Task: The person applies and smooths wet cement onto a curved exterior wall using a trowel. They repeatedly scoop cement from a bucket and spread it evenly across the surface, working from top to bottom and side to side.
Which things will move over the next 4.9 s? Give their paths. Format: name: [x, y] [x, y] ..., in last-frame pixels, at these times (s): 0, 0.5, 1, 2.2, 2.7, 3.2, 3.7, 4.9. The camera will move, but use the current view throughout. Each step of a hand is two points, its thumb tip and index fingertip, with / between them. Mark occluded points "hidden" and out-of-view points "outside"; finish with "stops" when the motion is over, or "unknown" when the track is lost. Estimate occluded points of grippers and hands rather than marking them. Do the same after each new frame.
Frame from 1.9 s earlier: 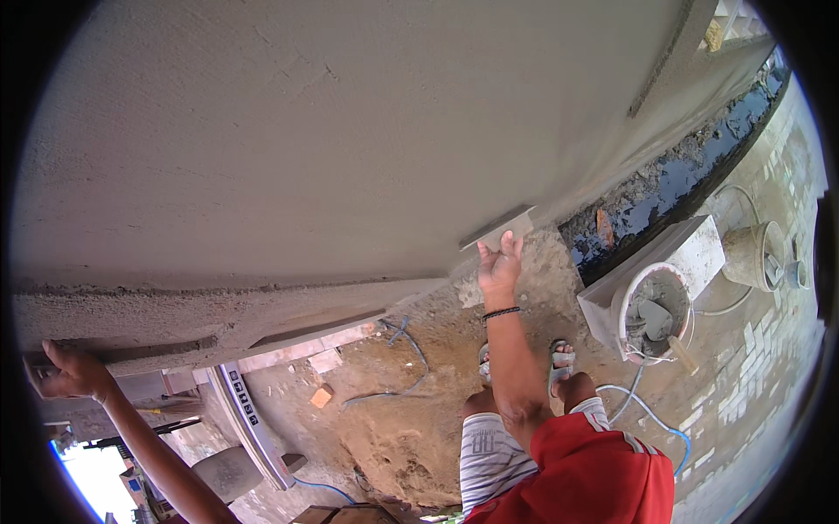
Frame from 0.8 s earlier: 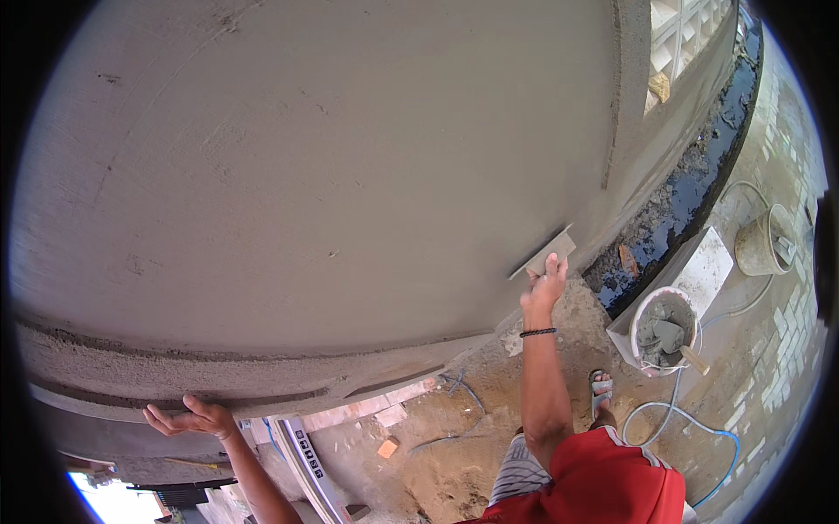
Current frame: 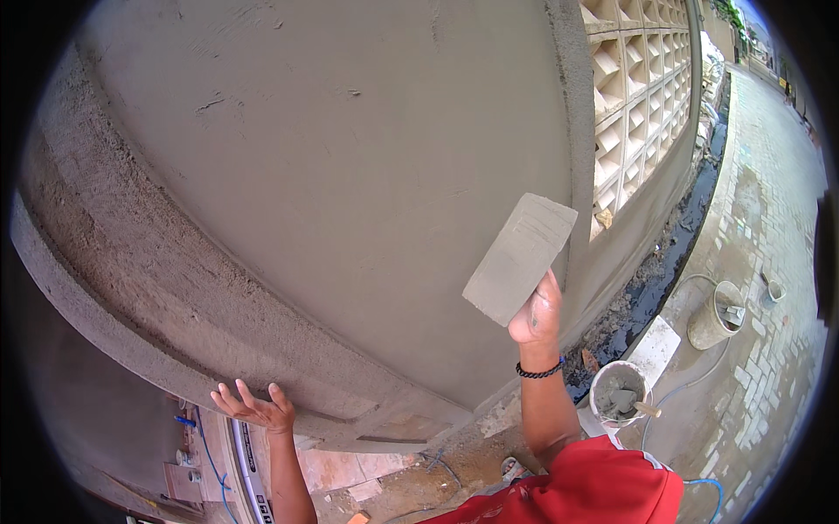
rectangular plastering float: [520, 258] [387, 266] outside hidden [402, 187] outside [411, 264] [515, 351]
left hand: [268, 386]/[235, 380] [269, 384]/[235, 377] [269, 389]/[236, 382] [275, 277]/[213, 253] [277, 285]/[216, 255] [275, 293]/[219, 255] [291, 301]/[233, 249] [270, 266]/[206, 243]
right hand: [539, 261]/[526, 237] [405, 295]/[403, 260] outside unknown

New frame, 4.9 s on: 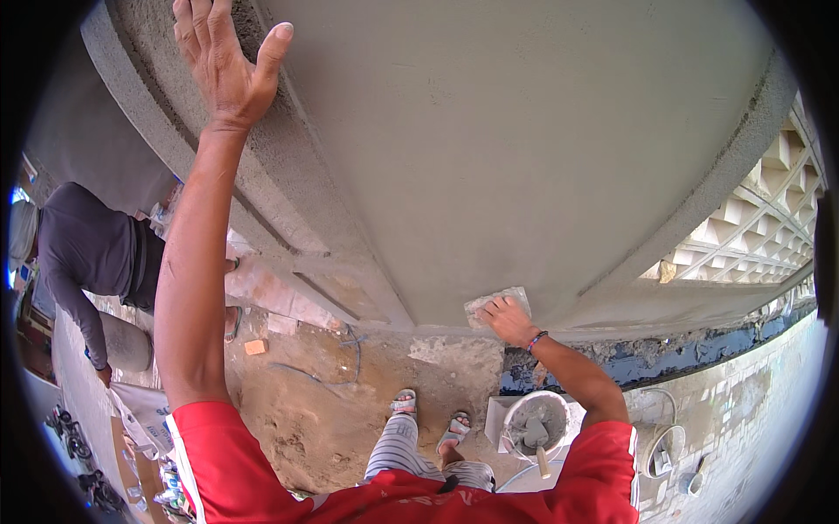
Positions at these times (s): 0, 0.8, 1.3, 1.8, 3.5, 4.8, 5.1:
rectangular plastering float: [496, 307] [525, 265] [514, 327] [625, 125] hidden [692, 54] [588, 235]
left hand: [290, 25]/outside [272, 19]/outside [254, 22]/outside [283, 36]/outside unknown
right hand: [491, 321]/[478, 307] [527, 280]/[511, 270] [523, 329]/[517, 310] [604, 153]/[639, 136] unknown

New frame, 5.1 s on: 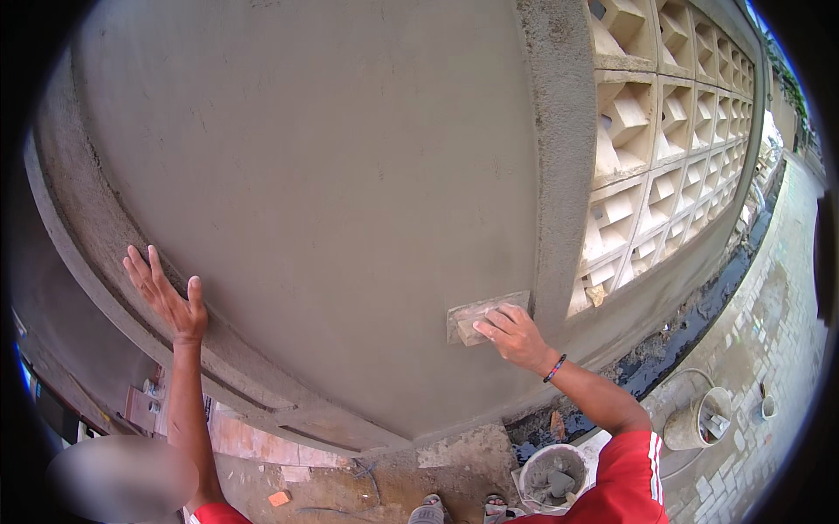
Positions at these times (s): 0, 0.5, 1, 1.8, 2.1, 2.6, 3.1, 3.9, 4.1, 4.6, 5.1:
rectangular plastering float: [485, 318] outside [482, 77] [564, 279] [580, 315] [554, 350] [541, 365] [523, 377] [523, 383] [533, 395] [546, 277]
right hand: [493, 332]/[477, 322] outside [487, 91]/[496, 34] [564, 294]/[591, 263] [580, 332]/[607, 302] [557, 364]/[580, 334] [543, 378]/[560, 350] [527, 388]/[542, 362] [526, 393]/[541, 369] [536, 407]/[551, 383] [544, 301]/[575, 258]

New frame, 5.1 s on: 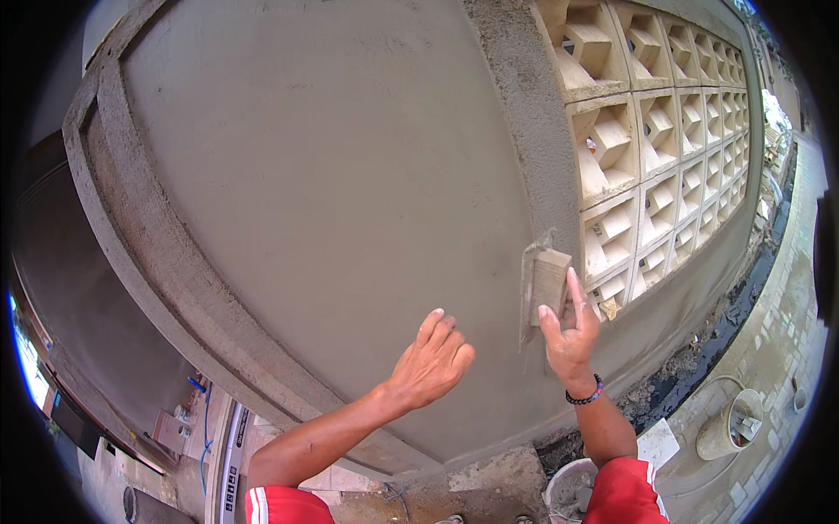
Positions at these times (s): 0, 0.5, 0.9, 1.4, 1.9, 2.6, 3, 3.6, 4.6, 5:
rectangular plastering float: [545, 288] [456, 100] [535, 349] [531, 421] [467, 479] [462, 472] [479, 482] [591, 474] [696, 482] [680, 501]
left hand: [453, 355]/[457, 356] [397, 508]/[399, 504] outside outside [404, 510]/[410, 502] [432, 481]/[440, 470] [457, 497]/[455, 479] [569, 479]/[574, 469] [704, 489]/[684, 484] [687, 509]/[670, 504]
right hand: [546, 309]/[569, 269] [470, 98]/[465, 52] [533, 366]/[542, 348] [539, 421]/[546, 408] [488, 486]/[475, 477] outside outside outside [736, 440]/[735, 437] [724, 451]/[725, 452]

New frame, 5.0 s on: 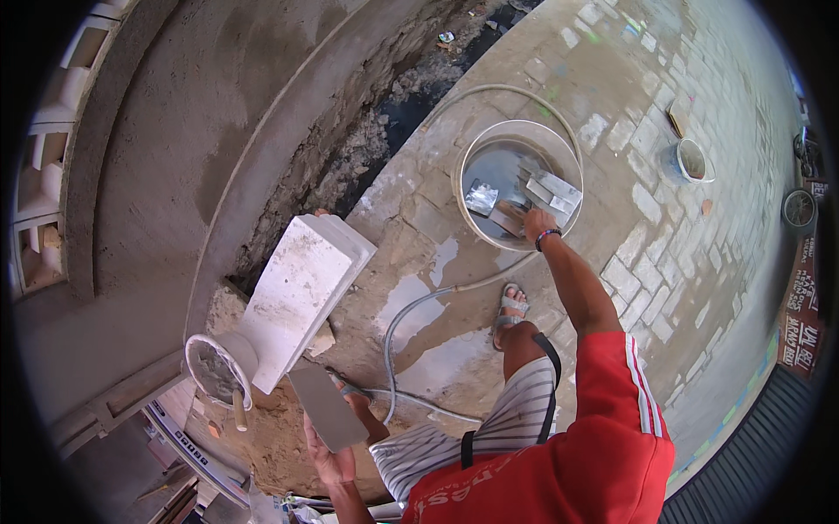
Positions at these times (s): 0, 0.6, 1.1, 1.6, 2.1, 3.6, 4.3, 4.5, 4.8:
rectangular plastering float: [328, 407] [357, 401] [336, 419] [270, 476] [259, 485] [287, 453] [254, 486] [258, 479] [271, 461]
wooden-handled paintbrush: [515, 212] [537, 194] [518, 206] [215, 360] [237, 354] [419, 269] [226, 361] [270, 318] [518, 214]
left hand: [328, 439]/[313, 408] [353, 430]/[339, 401] [332, 449]/[321, 417] [274, 498]/[270, 474] [266, 506]/[263, 486] [290, 481]/[284, 446] [262, 507]/[257, 485] [267, 500]/[257, 479] [273, 477]/[270, 460]
right hand: [529, 219]/[534, 217] [531, 207]/[536, 207] [538, 233]/[528, 234] [235, 383]/[232, 372] [256, 367]/[258, 358] [448, 299]/[444, 282] [247, 368]/[233, 358] [301, 345]/[288, 326] [526, 239]/[530, 220]

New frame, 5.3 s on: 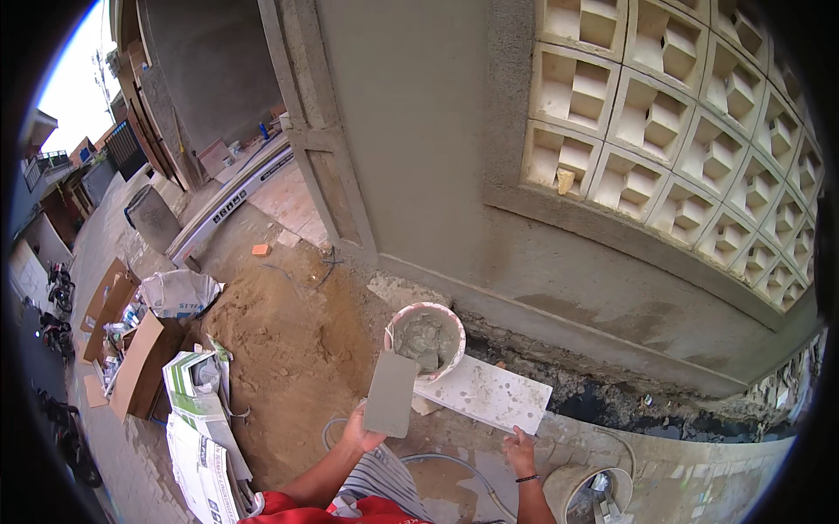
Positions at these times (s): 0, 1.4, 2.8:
rectangular plastering float: [391, 394] [323, 330] [348, 339]
wooden-handled scooping trowel: [427, 360] [444, 352] [421, 346]
left hand: [371, 401]/[387, 393] [305, 328]/[319, 326] [337, 337]/[349, 334]
right hand: [503, 439]/[513, 428] [452, 380]/[459, 383] [432, 383]/[437, 381]

